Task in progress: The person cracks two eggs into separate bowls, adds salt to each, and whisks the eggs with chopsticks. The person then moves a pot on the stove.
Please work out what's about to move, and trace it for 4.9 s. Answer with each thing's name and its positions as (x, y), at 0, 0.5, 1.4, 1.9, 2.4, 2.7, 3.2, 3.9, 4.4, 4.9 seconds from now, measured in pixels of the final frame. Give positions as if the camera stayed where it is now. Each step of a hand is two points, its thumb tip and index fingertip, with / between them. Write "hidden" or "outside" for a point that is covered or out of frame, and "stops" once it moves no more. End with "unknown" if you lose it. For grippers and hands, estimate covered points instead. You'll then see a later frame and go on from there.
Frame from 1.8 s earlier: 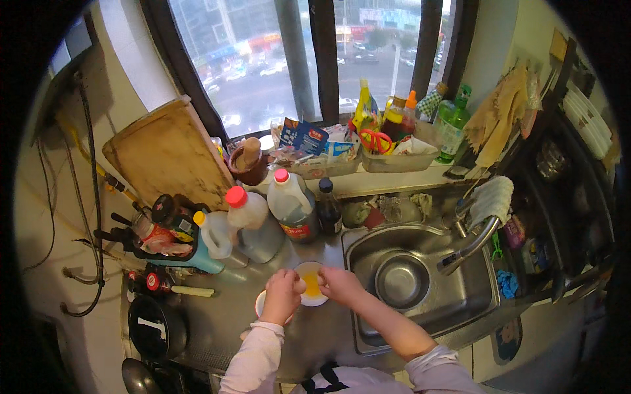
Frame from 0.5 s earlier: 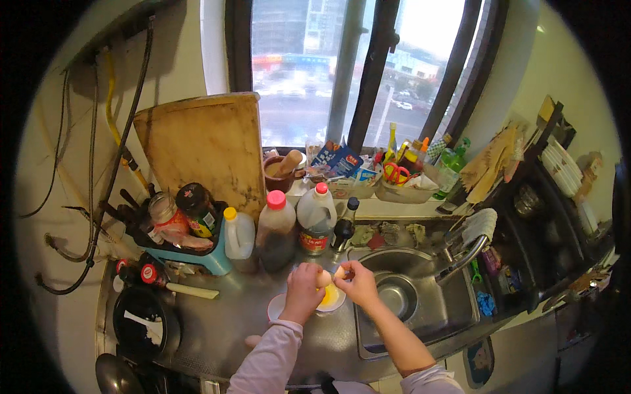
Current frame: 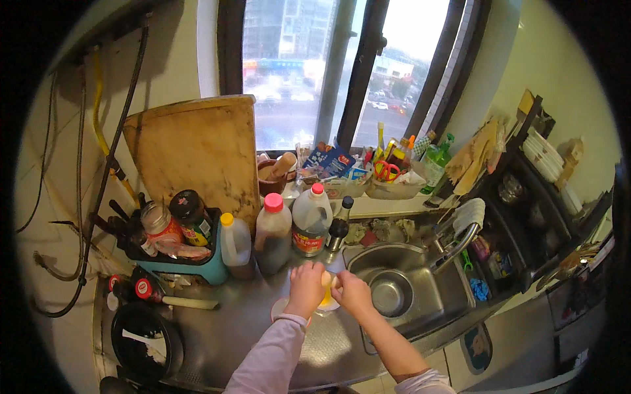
brown egg (shell): (326, 279) (366, 288) (488, 384) outside hidden hidden hidden hidden hidden hidden
brown egg (shell): (258, 346) (258, 346) (258, 346) (258, 346) (258, 346) (258, 346) (258, 346) (263, 347) (290, 355) (345, 342)
left hand: (319, 280)/(320, 272) (337, 305)/(329, 291) (474, 393)/(483, 376) outside outside outside outside/(388, 389) (265, 358)/(252, 341) (295, 361)/(281, 353) (334, 355)/(322, 346)
right hand: (333, 288)/(338, 277) (377, 296)/(376, 279) outside/(501, 374) outside outside outside outside (354, 374)/(350, 363) (320, 371)/(317, 352) (341, 353)/(342, 336)

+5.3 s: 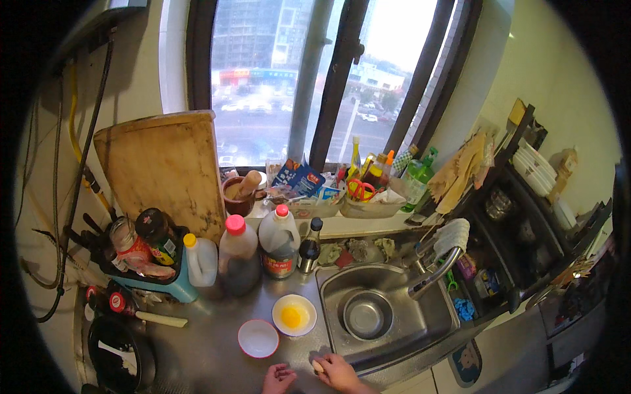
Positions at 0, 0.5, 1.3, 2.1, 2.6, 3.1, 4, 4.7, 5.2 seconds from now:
brown egg (shell): (318, 365) (313, 365) (255, 345) (247, 331) (240, 327) (241, 327) stops
left hand: (293, 376)/(283, 366) (284, 373)/(276, 364) (263, 355)/(259, 332) (262, 344)/(255, 324) (259, 343)/(253, 326) (260, 341)/(256, 323) (249, 332)/(252, 325) stops
right hand: (319, 373)/(316, 359) (317, 373)/(314, 357) (271, 352)/(266, 324) (266, 343)/(259, 323) (264, 342)/(256, 324) (268, 340)/(261, 322) (270, 336)/(265, 325) (274, 341)/(265, 327) unknown

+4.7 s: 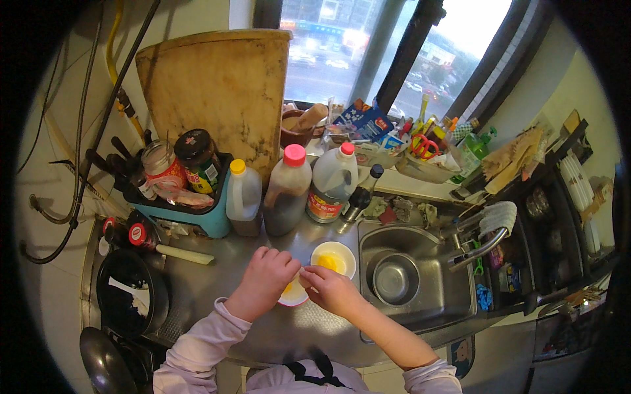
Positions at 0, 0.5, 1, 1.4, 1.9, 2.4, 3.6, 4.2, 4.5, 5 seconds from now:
left hand: (287, 276)/(293, 269) (287, 276)/(293, 271) (287, 277)/(291, 271) (287, 276)/(293, 271) (288, 276)/(293, 271) (289, 276)/(291, 271) (286, 274)/(289, 269) (276, 279)/(280, 271) (274, 276)/(276, 269) (273, 278)/(275, 273)

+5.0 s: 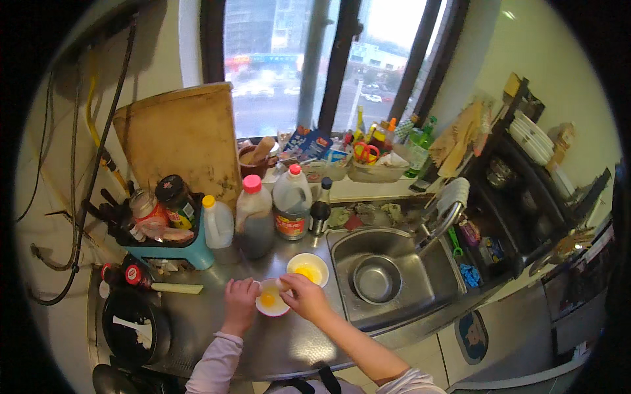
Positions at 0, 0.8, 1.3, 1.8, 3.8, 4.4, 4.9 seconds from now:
brown egg (shell): (279, 285) (252, 293) (260, 290) (372, 343) hidden hidden hidden
left hand: (257, 292)/(258, 288) (252, 298)/(248, 286) (260, 304)/(253, 289) (356, 361)/(356, 337) (332, 378)/(332, 383) outside (386, 333)/(383, 323)
right hand: (282, 292)/(282, 279) (278, 296)/(277, 282) (273, 288)/(273, 273) (386, 354)/(381, 326) outside outside (441, 393)/(437, 391)

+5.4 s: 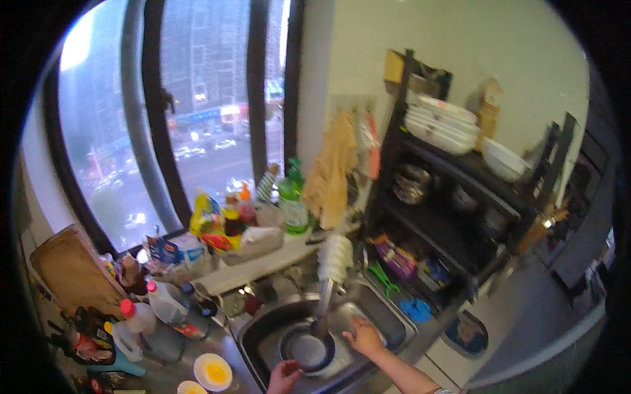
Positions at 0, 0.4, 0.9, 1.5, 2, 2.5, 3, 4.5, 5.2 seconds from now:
left hand: (300, 371)/(295, 364) (303, 348)/(299, 344) (310, 340)/(319, 338) (312, 339)/(318, 340) (319, 342)/(326, 345) (317, 345)/(319, 348) (297, 369)/(293, 365) unknown
right hand: (345, 334)/(352, 318) (350, 293)/(349, 283) (318, 346)/(314, 343) (312, 349)/(315, 343) (338, 327)/(348, 315) (338, 291)/(355, 275) (345, 350)/(342, 346) unknown

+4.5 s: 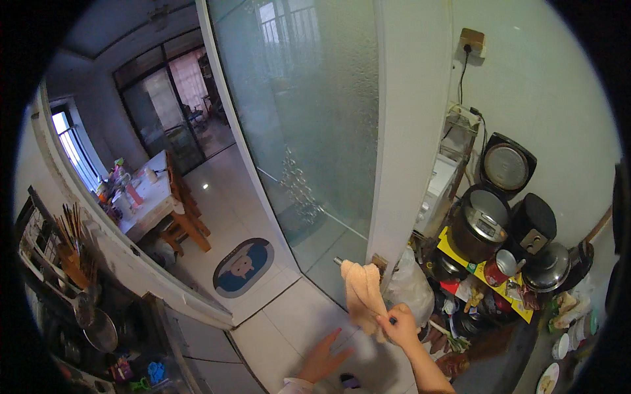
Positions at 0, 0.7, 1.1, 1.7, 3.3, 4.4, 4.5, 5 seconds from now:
pair of wooden chopsticks: hidden hidden hidden (62, 231) (222, 363) hidden hidden hidden
left hand: (349, 349)/(341, 331) (363, 319)/(351, 311) (316, 316)/(307, 305) (69, 233)/(61, 232) (178, 375)/(180, 370) unknown
right hand: (380, 318)/(383, 317) (358, 323)/(357, 314) (333, 310)/(330, 304) (328, 312)/(324, 309) (253, 344)/(248, 347) unknown

